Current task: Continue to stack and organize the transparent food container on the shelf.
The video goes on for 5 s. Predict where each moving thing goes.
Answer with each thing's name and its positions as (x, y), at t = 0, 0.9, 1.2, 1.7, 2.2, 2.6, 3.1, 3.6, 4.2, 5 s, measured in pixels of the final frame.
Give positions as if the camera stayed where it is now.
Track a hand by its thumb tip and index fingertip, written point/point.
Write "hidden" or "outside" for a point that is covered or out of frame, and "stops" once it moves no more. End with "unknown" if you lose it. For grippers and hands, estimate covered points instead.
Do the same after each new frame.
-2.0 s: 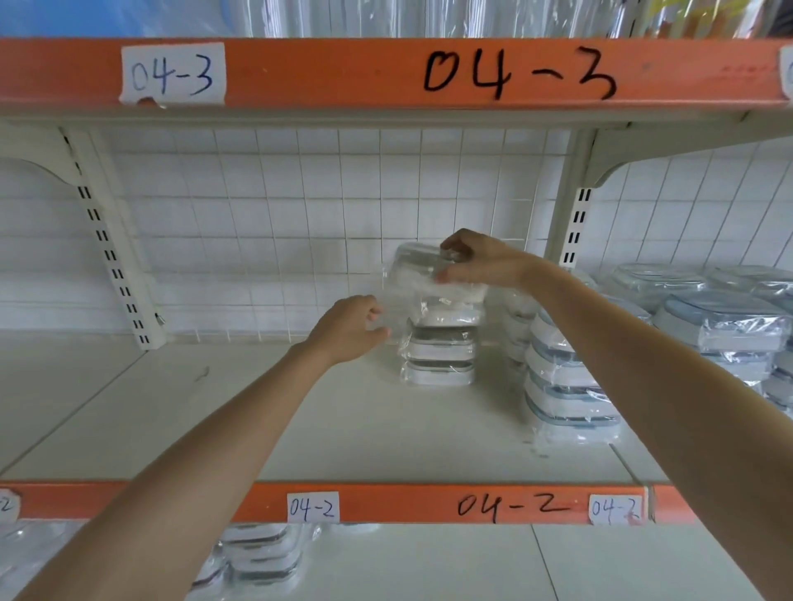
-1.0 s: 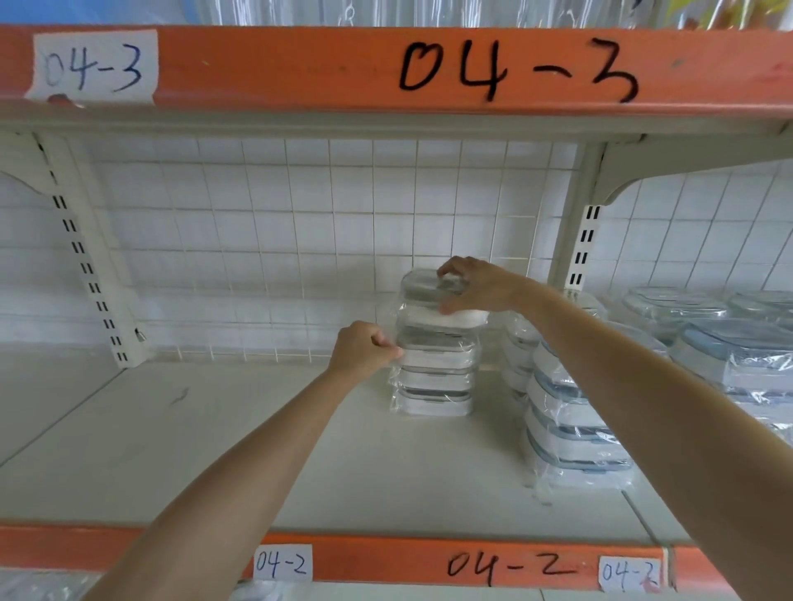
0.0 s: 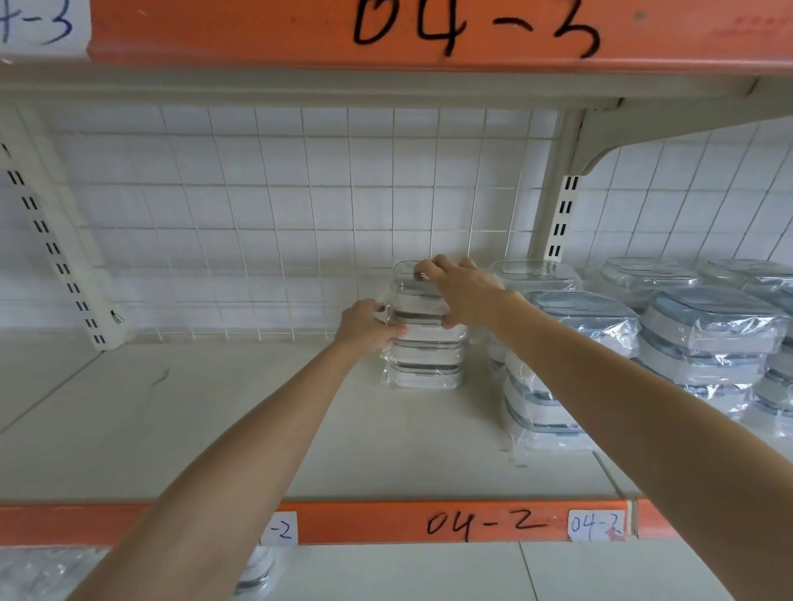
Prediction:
wrapped container with blue lid: hidden hidden hidden (306, 510) (306, 510) (306, 510) (318, 505) (340, 567) (346, 576) (418, 598)
wrapped container with blue lid: hidden hidden (318, 518) (318, 518) (318, 518) (318, 518) (335, 513) (362, 589) (355, 600) (379, 584)
wrapped container with blue lid: hidden hidden (322, 527) (322, 527) (322, 527) (322, 527) (336, 528) outside (348, 593) (348, 593)
wrapped container with blue lid: hidden (329, 531) (329, 531) (329, 531) (329, 531) (329, 531) (331, 536) outside outside outside
left hand: (405, 332)/(384, 313) (310, 415)/(303, 397) (260, 485)/(245, 489) outside outside (314, 565)/(301, 524) (318, 502)/(319, 457) (332, 600)/(343, 547) outside/(343, 550) outside/(380, 534)
right hand: (445, 326)/(420, 271) (369, 401)/(349, 373) (306, 482)/(290, 455) outside outside/(345, 575) (349, 554)/(369, 508) (338, 530)/(356, 497) outside/(399, 575) (359, 596)/(389, 509) outside/(454, 570)

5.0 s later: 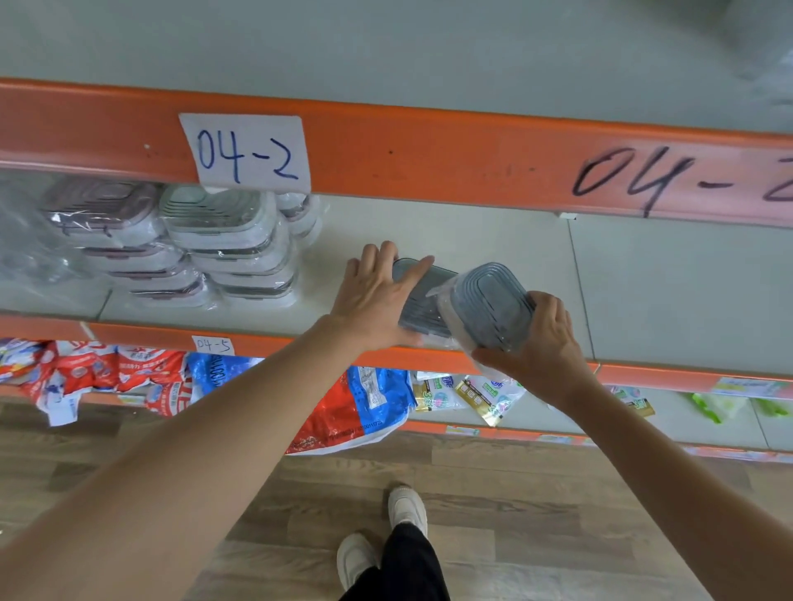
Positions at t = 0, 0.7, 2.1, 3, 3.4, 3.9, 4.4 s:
wrapped container with blue lid: (486, 310) (322, 343) outside (607, 17) stops
wrapped container with blue lid: (423, 300) (265, 338) outside outside outside outside outside
left hand: (423, 336)/(427, 250) (267, 388)/(228, 310) outside outside outside outside outside
right hand: (469, 353)/(518, 294) (330, 385)/(376, 318) (597, 72)/outside outside outside outside outside

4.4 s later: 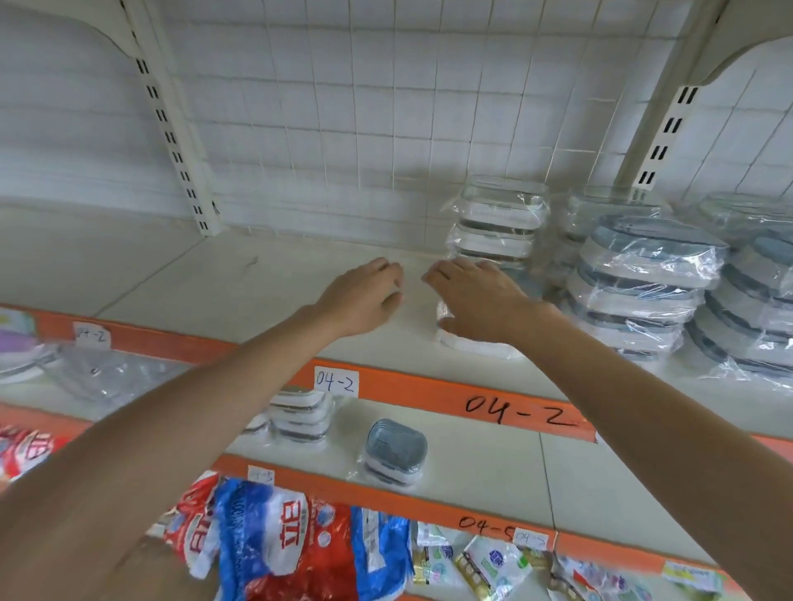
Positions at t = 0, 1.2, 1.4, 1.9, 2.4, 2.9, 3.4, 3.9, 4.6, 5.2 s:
wrapped container with blue lid: (395, 447) (395, 447) (395, 447) (394, 454) (447, 495) (420, 501) (265, 481) (234, 417) (455, 272) (491, 260)
wrapped container with blue lid: (390, 475) (390, 475) (390, 475) (390, 475) (391, 462) (371, 473) (211, 464) (179, 387) (362, 248) (401, 224)
left hand: (402, 290)/(399, 280) (333, 492)/(330, 473) (352, 478)/(346, 459) (366, 477)/(361, 457) (387, 482)/(405, 438) (372, 507)/(371, 450) (196, 515)/(215, 432) (148, 448)/(171, 354) (362, 288)/(365, 214) (422, 254)/(418, 188)
right hand: (434, 313)/(421, 272) (370, 498)/(359, 469) (384, 494)/(382, 458) (393, 480)/(414, 434) (439, 527)/(468, 483) (413, 535)/(439, 482) (263, 525)/(281, 444) (229, 470)/(244, 379) (446, 320)/(467, 232) (483, 284)/(493, 224)

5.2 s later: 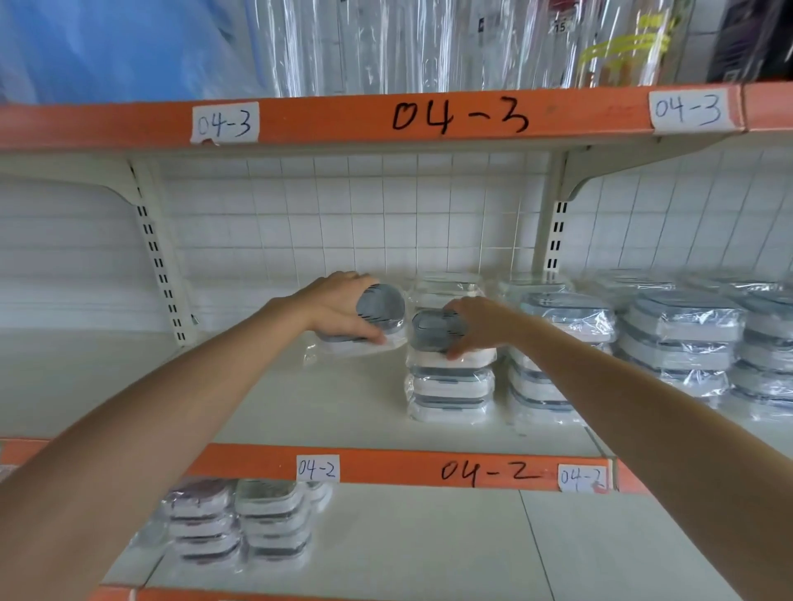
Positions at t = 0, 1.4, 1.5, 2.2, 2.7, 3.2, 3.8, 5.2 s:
wrapped container with blue lid: (368, 316) (446, 317) (446, 318) (452, 322) stops
wrapped container with pale green lid: (269, 496) (269, 496) (269, 496) (269, 496) (269, 496) (269, 496) (266, 488) (347, 545)
wrapped container with pale green lid: (274, 522) (274, 522) (274, 522) (274, 522) (274, 522) (274, 522) (274, 522) (278, 503)
left hand: (388, 338)/(379, 287) (431, 333)/(420, 296) (422, 338)/(412, 304) (201, 443)/(216, 436) (200, 586)/(214, 551) (246, 562)/(245, 534) (254, 516)/(230, 486) (275, 526)/(288, 474)
right hand: (441, 357)/(443, 309) (451, 323)/(450, 298) (452, 324)/(451, 298) (248, 439)/(240, 407) (250, 600)/(253, 557) (292, 565)/(308, 525) (277, 508)/(311, 465) (342, 583)/(367, 531)

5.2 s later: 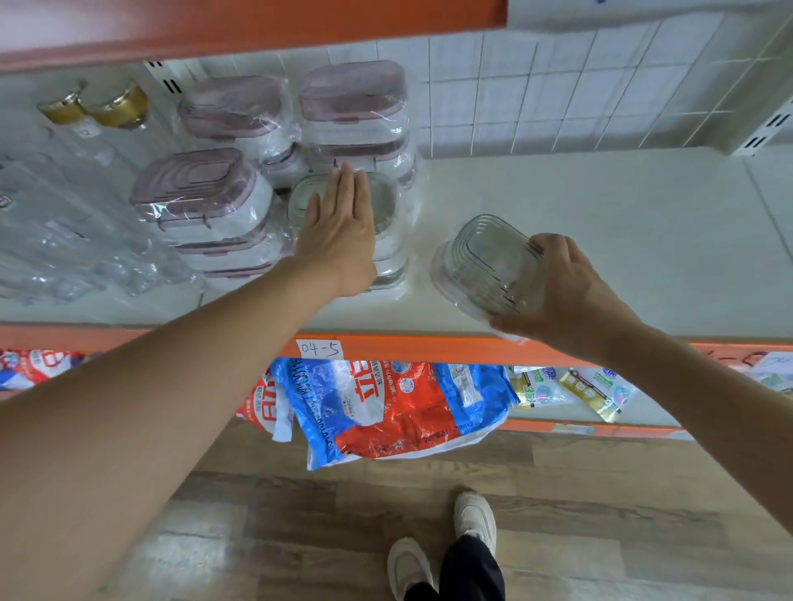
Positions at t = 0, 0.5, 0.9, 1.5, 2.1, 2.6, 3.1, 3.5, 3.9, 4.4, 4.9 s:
wrapped container with pale green lid: (492, 269) (496, 298) (462, 355) hidden hidden outside outside outside outside stops
wrapped container with pale green lid: (348, 214) (362, 218) (349, 316) outside hidden outside outside outside outside outside outside
left hand: (353, 249)/(354, 164) (378, 267)/(350, 174) (370, 381)/(334, 281) unknown
right hand: (489, 321)/(520, 247) (495, 349)/(523, 275) (470, 410)/(491, 319) outside/(19, 187) outside outside outside outside outside outside outside

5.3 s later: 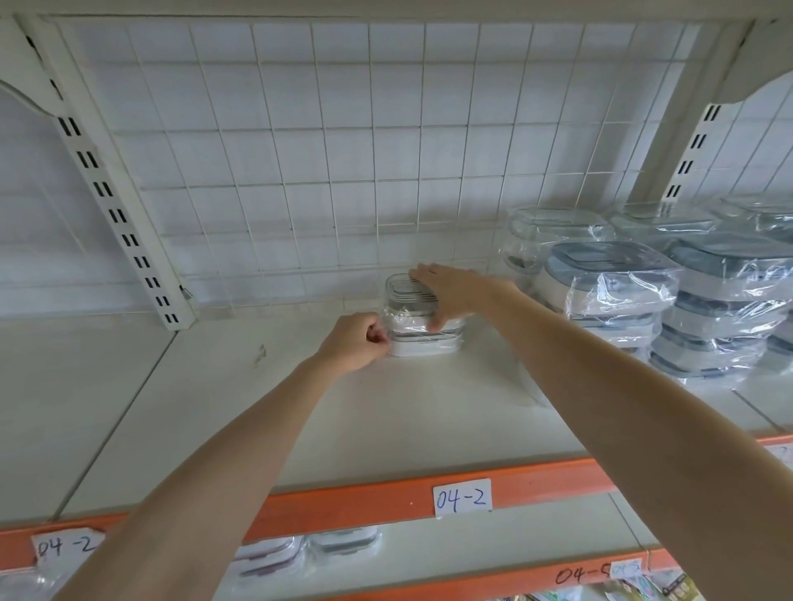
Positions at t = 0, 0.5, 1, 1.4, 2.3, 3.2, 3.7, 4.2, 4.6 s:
wrapped container with pale green lid: (343, 538) (343, 538) (343, 538) (343, 538) (343, 538) (371, 542) (442, 562) outside outside
wrapped container with pale green lid: (346, 551) (346, 551) (346, 551) (346, 551) (346, 551) (372, 566) (383, 536) (357, 580) outside
left hand: (382, 346)/(379, 348) (342, 360)/(340, 355) (331, 398)/(328, 387) (205, 552)/(199, 542) (326, 589)/(320, 549) (357, 574)/(350, 516) (379, 572)/(374, 500) outside/(343, 550) outside
right hand: (431, 329)/(411, 267) (431, 311)/(426, 279) (394, 374)/(375, 338) (276, 540)/(259, 504) (370, 577)/(367, 530) (388, 570)/(391, 507) outside/(466, 545) outside/(443, 573) outside/(296, 591)

